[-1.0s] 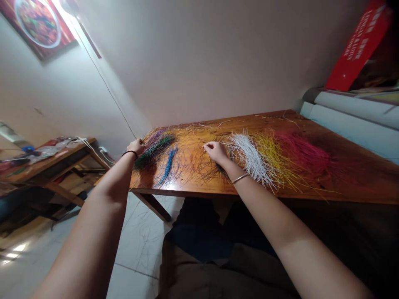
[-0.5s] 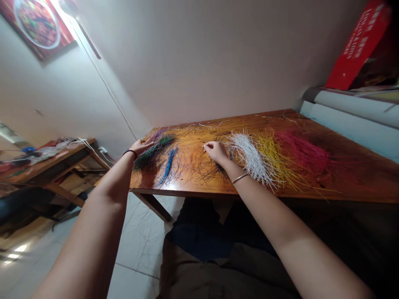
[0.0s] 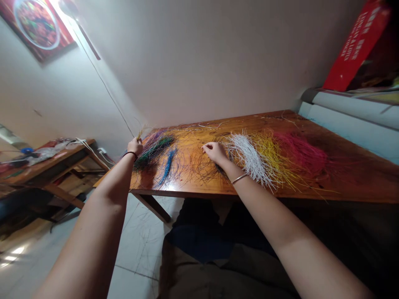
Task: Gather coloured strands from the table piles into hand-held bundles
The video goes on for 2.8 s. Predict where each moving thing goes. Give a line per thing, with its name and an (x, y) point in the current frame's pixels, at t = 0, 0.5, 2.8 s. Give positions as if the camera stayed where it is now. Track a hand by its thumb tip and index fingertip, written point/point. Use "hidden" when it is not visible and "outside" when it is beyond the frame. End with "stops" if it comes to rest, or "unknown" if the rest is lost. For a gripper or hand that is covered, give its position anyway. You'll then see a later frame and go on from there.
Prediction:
small bundle of golden-yellow strands: (138, 138) (142, 142) (87, 108)
left hand: (147, 141)/(145, 141) (149, 149)/(145, 144) (86, 99)/(99, 107)

